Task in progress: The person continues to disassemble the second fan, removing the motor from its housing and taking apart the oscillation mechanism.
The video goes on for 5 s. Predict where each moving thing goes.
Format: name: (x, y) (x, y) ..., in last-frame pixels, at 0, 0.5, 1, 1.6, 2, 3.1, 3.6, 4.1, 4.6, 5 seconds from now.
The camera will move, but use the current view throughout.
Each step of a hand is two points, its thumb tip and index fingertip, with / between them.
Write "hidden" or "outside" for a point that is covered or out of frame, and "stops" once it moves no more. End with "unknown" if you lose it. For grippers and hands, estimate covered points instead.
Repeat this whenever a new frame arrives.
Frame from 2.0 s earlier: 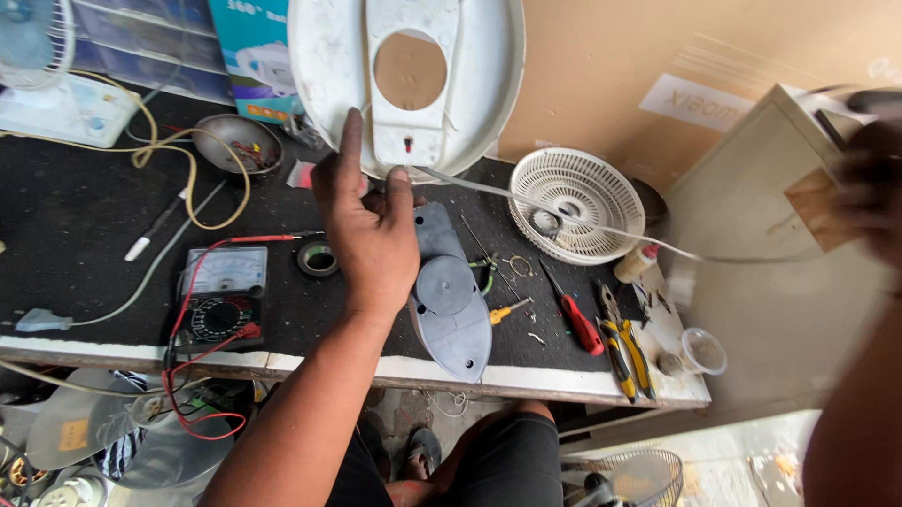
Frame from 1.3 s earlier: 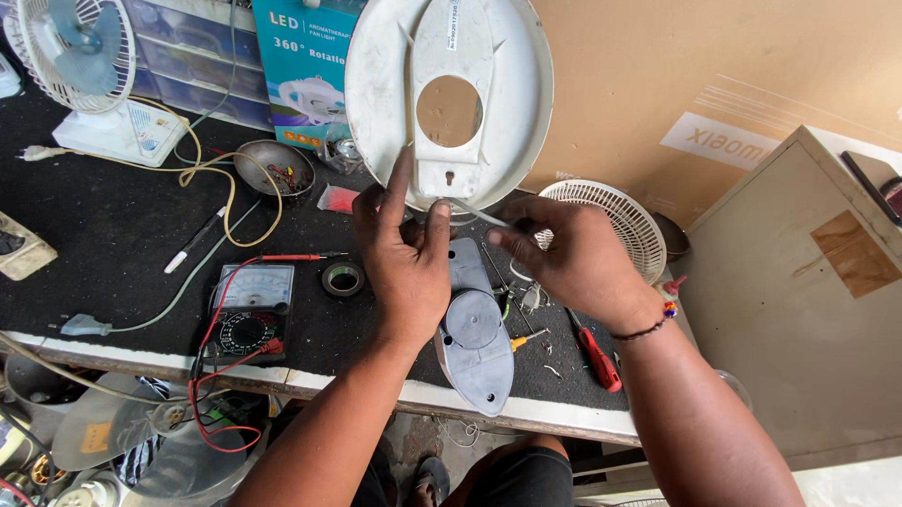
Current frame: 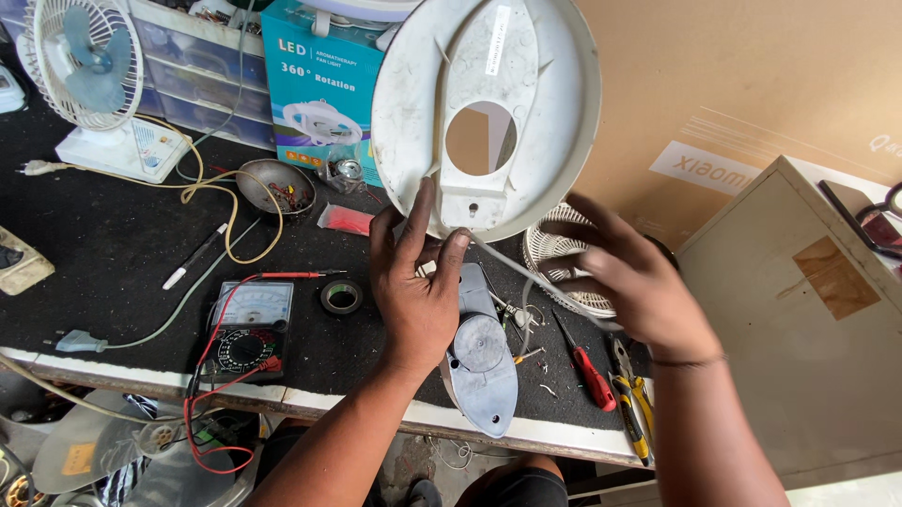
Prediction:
round white plastic fan base: (486, 115) (516, 119) (545, 120) (594, 156) (553, 163) (456, 130) (443, 152) (437, 183) (438, 185) (449, 196)
fan stand and motor with gray underside: (478, 341) (478, 341) (478, 341) (478, 341) (478, 341) (485, 347) (500, 349) (487, 350) (486, 344) (496, 340)
gray power cord: (543, 283) (541, 272) (580, 271) (518, 223) (582, 296) (566, 261) (605, 263) (599, 266) (569, 252) (584, 271)
left hand: (458, 239)/(426, 193) (496, 257)/(407, 177) (470, 244)/(467, 224) (471, 254)/(484, 234) (481, 254)/(502, 230) (469, 250)/(468, 213) (478, 263)/(492, 253) (456, 260)/(467, 231) (459, 261)/(469, 232) (475, 304)/(468, 259)
right hand: (589, 258)/(566, 210) (552, 209)/(549, 203) (572, 217)/(562, 184) (567, 239)/(548, 225) (553, 245)/(532, 236) (554, 278)/(551, 263) (651, 287)/(643, 298) (641, 313)/(617, 283) (511, 282)/(517, 236) (521, 286)/(536, 258)

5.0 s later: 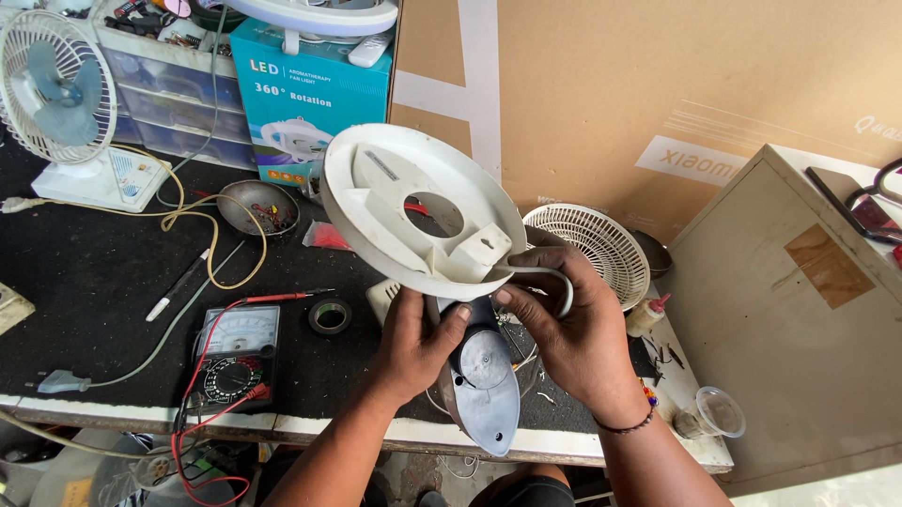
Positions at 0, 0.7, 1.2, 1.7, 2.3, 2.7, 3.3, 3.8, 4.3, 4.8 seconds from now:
round white plastic fan base: (423, 211) (447, 233) (446, 234) (485, 237) (546, 274) (508, 287) (544, 309) (534, 314) (545, 318) (512, 359)
fan stand and motor with gray underside: (476, 359) (476, 368) (463, 361) (470, 351) (463, 347) (477, 360) (486, 398) (469, 405) (455, 374) (494, 338)
gray power cord: (564, 282) (503, 312) (558, 333) (530, 353) (541, 309) (549, 276) (578, 234) (533, 183) (556, 208) (561, 244)
left hand: (458, 319)/(449, 273) (454, 334)/(444, 258) (410, 287)/(425, 263) (429, 272)/(436, 258) (500, 379)/(458, 254) (492, 335)/(465, 233) (482, 310)/(470, 240) (465, 290)/(467, 233) (441, 282)/(480, 246) (426, 286)/(472, 245)
right hand: (501, 301)/(515, 270) (492, 331)/(500, 306) (572, 328)/(537, 292) (513, 320)/(517, 279) (482, 324)/(479, 253) (515, 307)/(519, 263) (618, 272)/(609, 240) (560, 211)/(561, 230) (580, 293)/(569, 269) (560, 358)/(565, 292)

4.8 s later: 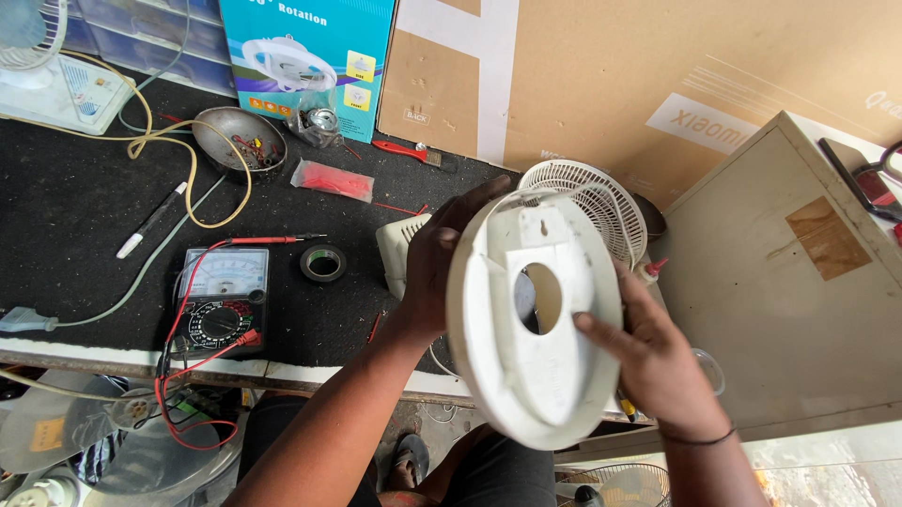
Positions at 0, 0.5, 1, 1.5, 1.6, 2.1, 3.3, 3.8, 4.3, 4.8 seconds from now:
round white plastic fan base: (536, 318) (509, 319) (511, 318) (509, 317) (511, 316) (508, 317) (503, 338) (499, 336) (497, 340) (497, 347)
fan stand and motor with gray underside: (524, 296) (514, 304) (515, 303) (512, 303) (514, 302) (512, 301) (507, 325) (503, 322) (500, 328) (501, 335)
gray power cord: (564, 194) (564, 194) (564, 194) (523, 210) (525, 210) (520, 205) (526, 229) (518, 225) (516, 235) (519, 244)
left hand: (453, 235)/(502, 194) (416, 248)/(505, 208) (464, 266)/(505, 210) (466, 257)/(501, 207) (468, 259)/(503, 208) (469, 255)/(505, 208) (470, 276)/(512, 228) (461, 275)/(505, 227) (457, 278)/(504, 233) (460, 285)/(512, 240)
right hand: (584, 319)/(590, 251) (555, 319)/(569, 255) (620, 258)/(630, 225) (543, 218)/(528, 203) (540, 213)/(522, 203) (534, 209)/(519, 201) (537, 232)/(513, 237) (528, 232)/(499, 229) (526, 239)/(504, 237) (532, 246)/(509, 245)

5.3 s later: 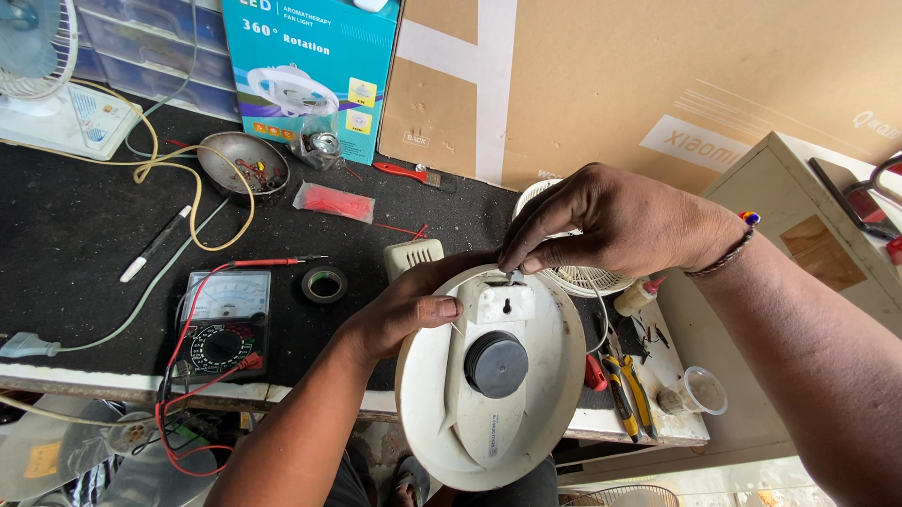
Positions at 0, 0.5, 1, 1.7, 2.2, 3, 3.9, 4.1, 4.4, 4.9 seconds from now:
round white plastic fan base: (492, 376) (494, 372) (490, 381) (485, 385) (493, 384) (501, 363) (504, 332) (514, 322) (534, 315) (549, 308)
fan stand and motor with gray underside: (495, 363) (498, 358) (493, 368) (488, 374) (496, 372) (507, 349) (508, 320) (520, 315) (540, 306) (469, 279)
gray power cord: (512, 272) (514, 267) (515, 276) (514, 283) (520, 283) (536, 255) (564, 229) stops
left hand: (453, 317)/(503, 265) (457, 310)/(506, 264) (449, 322)/(505, 275) (444, 328)/(503, 277) (448, 331)/(504, 279) (464, 303)/(511, 260) (460, 261)/(501, 230) (473, 264)/(508, 230) (502, 244)/(538, 228) (485, 304)/(511, 250)
right hand: (525, 279)/(502, 275) (523, 270)/(500, 259) (526, 280)/(502, 274) (521, 288)/(497, 274) (521, 286)/(498, 272) (522, 260)/(497, 236) (501, 449)/(609, 310) (511, 422)/(605, 299) (523, 398)/(599, 277) (529, 335)/(581, 246)

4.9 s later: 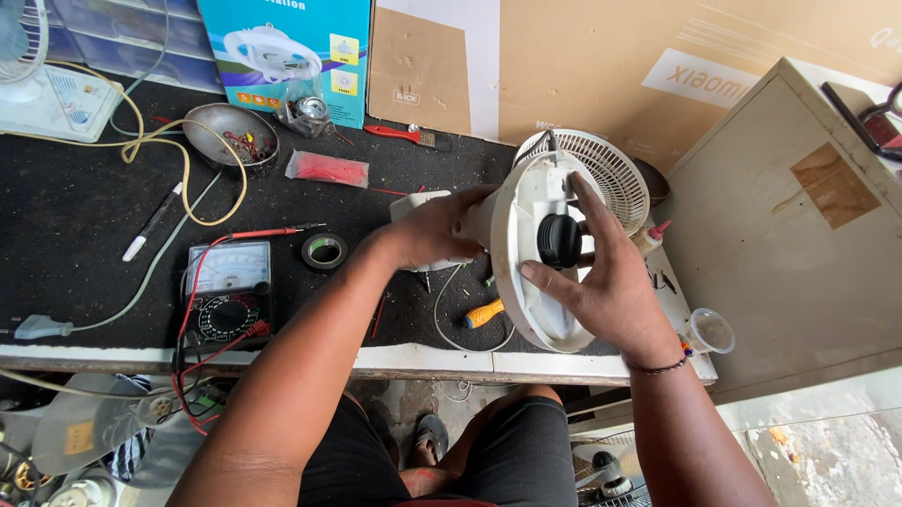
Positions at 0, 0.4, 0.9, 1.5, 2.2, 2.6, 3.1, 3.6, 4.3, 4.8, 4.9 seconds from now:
round white plastic fan base: (547, 251) (554, 254) (629, 282) (632, 293) (603, 296) (557, 236) (503, 190) (502, 203) (517, 206) (504, 204) (504, 205)
fan stand and motor with gray underside: (465, 230) (484, 229) (504, 248) (500, 240) (497, 256) (446, 223) (443, 266) (436, 267) (513, 184) stops
left hand: (482, 253)/(506, 197) (514, 262)/(521, 209) (534, 278)/(553, 218) (525, 264)/(555, 220) (540, 278)/(553, 213) (520, 225)/(509, 177) (466, 183)/(481, 155) (370, 149)/(438, 138) (484, 221)/(521, 97) (471, 262)/(521, 141) (470, 264)/(520, 141)
right hand: (526, 277)/(576, 183) (543, 270)/(597, 187) (647, 257)/(662, 195) (635, 275)/(672, 205) (596, 264)/(649, 184) (575, 276)/(598, 166) (524, 262)/(530, 175) (511, 281)/(525, 181) (532, 289)/(537, 190) (687, 219)/(688, 176) (688, 221)/(690, 206)

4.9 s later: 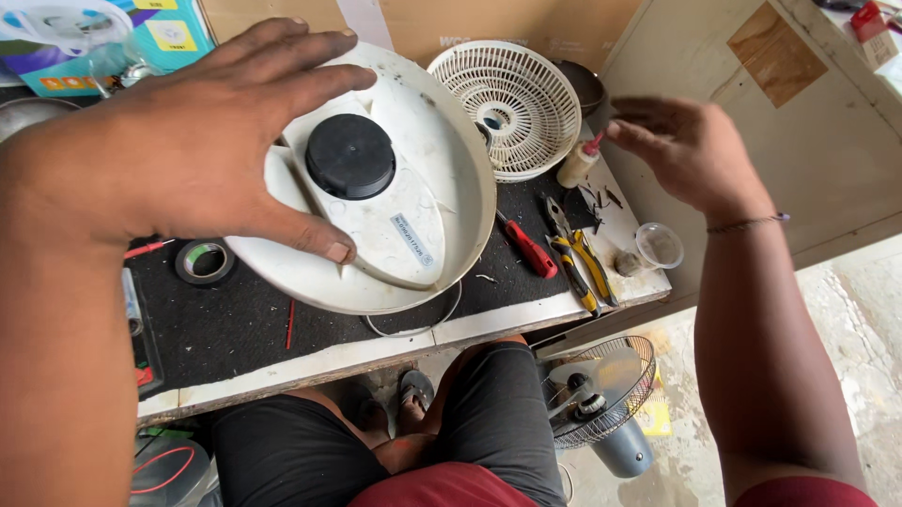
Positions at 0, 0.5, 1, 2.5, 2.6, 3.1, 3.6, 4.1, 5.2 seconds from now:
left hand: (334, 267)/(361, 84) (325, 263)/(351, 78) (338, 275)/(356, 84) (357, 267)/(328, 22) stops
right hand: (605, 142)/(609, 119) (525, 201)/(530, 192) (474, 159)/(471, 137) (353, 223)/(319, 139) (354, 219)/(329, 143) (336, 226)/(305, 117) (335, 227)/(326, 130) (315, 192)/(388, 140) (324, 193)/(354, 166)

